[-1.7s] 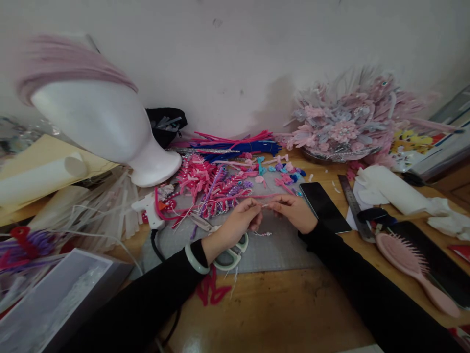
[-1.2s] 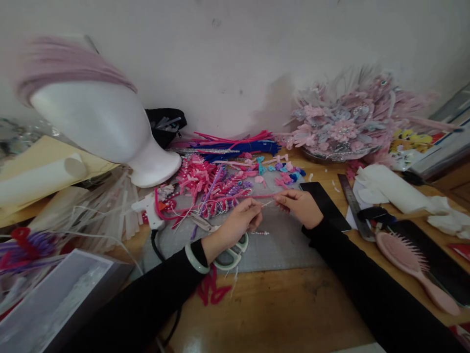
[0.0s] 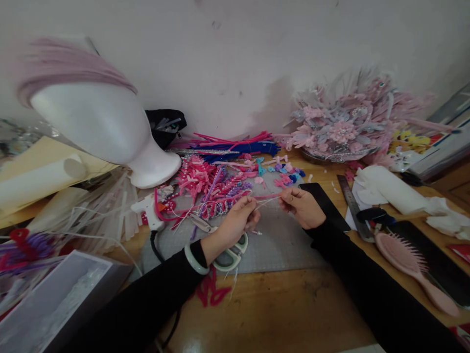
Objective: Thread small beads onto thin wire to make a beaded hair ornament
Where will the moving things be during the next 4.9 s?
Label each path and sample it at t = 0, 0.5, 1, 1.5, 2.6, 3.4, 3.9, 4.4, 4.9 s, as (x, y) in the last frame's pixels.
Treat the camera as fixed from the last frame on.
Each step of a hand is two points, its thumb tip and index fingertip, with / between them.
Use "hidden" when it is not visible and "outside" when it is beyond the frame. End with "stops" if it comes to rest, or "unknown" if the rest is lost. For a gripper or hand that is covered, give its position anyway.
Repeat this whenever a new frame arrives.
thin wire strung with beads: (261, 206) (261, 204) (256, 205) (259, 207) (264, 214) (280, 214) (285, 208) stops
left hand: (259, 202)/(255, 206) (246, 195)/(245, 198) (227, 188)/(224, 192) (250, 192)/(245, 186) (264, 205)/(263, 202) (279, 233)/(282, 219) (277, 224)/(276, 224) (278, 228)/(274, 228) (275, 218)/(274, 228)
right hand: (280, 193)/(283, 200) (321, 178)/(311, 195) (303, 177)/(306, 194) (271, 204)/(275, 206) (262, 211)/(262, 214) (286, 194)/(285, 200) (307, 176)/(308, 184) (308, 175)/(309, 183) (312, 175)/(316, 185)

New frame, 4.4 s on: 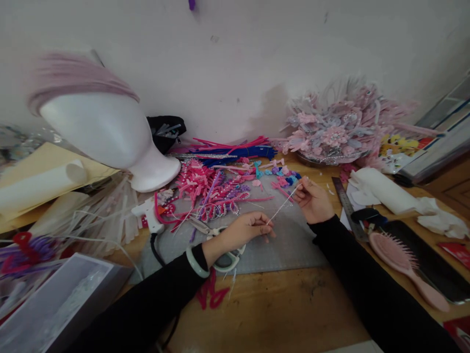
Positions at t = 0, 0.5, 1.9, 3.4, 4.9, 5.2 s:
thin wire strung with beads: (279, 210) (278, 208) (285, 225) (282, 224) (266, 213) (264, 211)
left hand: (275, 228)/(271, 229) (272, 219)/(271, 228) (275, 248)/(282, 253) (283, 247)/(285, 246) (266, 213)/(269, 220) (263, 211)/(264, 216)
right hand: (303, 177)/(303, 185) (306, 177)/(310, 187) (297, 182)/(302, 187) (290, 185)/(293, 189) (278, 191)/(283, 201) (281, 187)/(281, 196)

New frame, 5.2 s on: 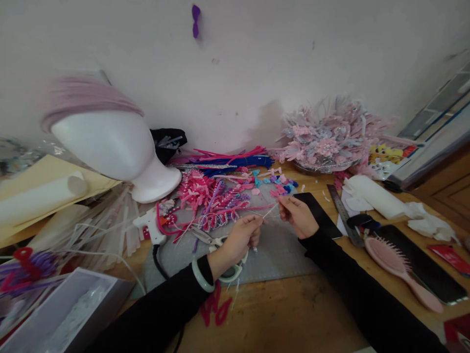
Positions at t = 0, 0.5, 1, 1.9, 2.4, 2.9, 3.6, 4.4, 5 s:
thin wire strung with beads: (264, 219) (262, 222) (264, 222) (264, 226) (263, 220) (261, 228) stops
left hand: (264, 219)/(265, 224) (265, 220)/(264, 227) (265, 221)/(266, 227) (268, 223)/(268, 230) (267, 218)/(271, 211) (264, 219)/(263, 222) (261, 219)/(261, 222) (261, 222)/(262, 225) (262, 225)/(264, 226)
right hand: (280, 195)/(280, 204) (262, 213)/(267, 221) (276, 202)/(281, 210) (272, 204)/(272, 211) (271, 213)/(270, 218) (263, 217)/(261, 220) (265, 219)/(261, 212) (265, 221)/(264, 225) (264, 219)/(264, 227)

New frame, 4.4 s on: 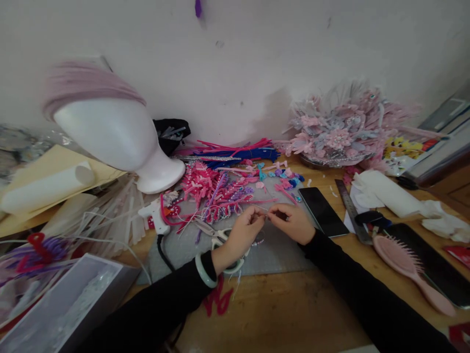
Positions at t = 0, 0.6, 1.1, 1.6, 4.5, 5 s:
thin wire strung with beads: (264, 224) (263, 224) (262, 224) (257, 232) (236, 215) (236, 217)
left hand: (265, 217)/(266, 220) (266, 219)/(268, 220) (262, 215)/(264, 217) (258, 218)/(258, 219) (226, 185)/(223, 189) (226, 185)/(222, 190)
right hand: (269, 216)/(268, 219) (268, 214)/(268, 222) (271, 207)/(276, 219) (107, 281)/(105, 283) unknown

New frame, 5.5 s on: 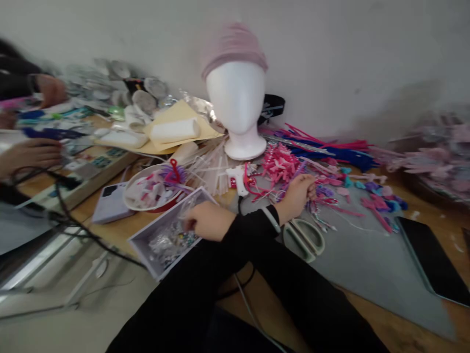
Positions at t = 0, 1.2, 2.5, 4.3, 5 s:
thin wire strung with beads: (316, 214) (315, 215) (316, 214) (315, 200) (328, 217)
left hand: (315, 180)/(310, 182) (315, 180)/(311, 183) (318, 181)/(314, 184) (322, 186)/(317, 191) (343, 204)/(333, 206)
right hand: (190, 230)/(184, 233) (192, 224)/(192, 231) (195, 225)/(196, 232) (340, 174)/(330, 188) (336, 210)/(338, 209)

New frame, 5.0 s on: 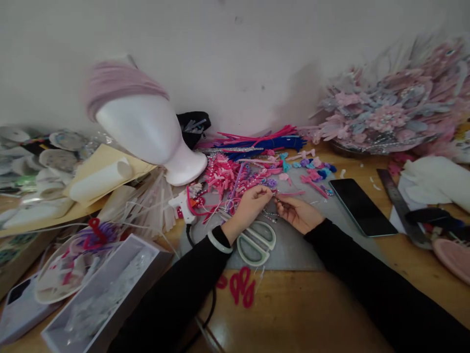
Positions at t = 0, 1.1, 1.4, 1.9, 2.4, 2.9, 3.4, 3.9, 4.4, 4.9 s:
left hand: (274, 192)/(271, 196) (277, 200)/(275, 200) (277, 204)/(278, 202) (276, 203)/(276, 203) (274, 200)/(274, 202) stops

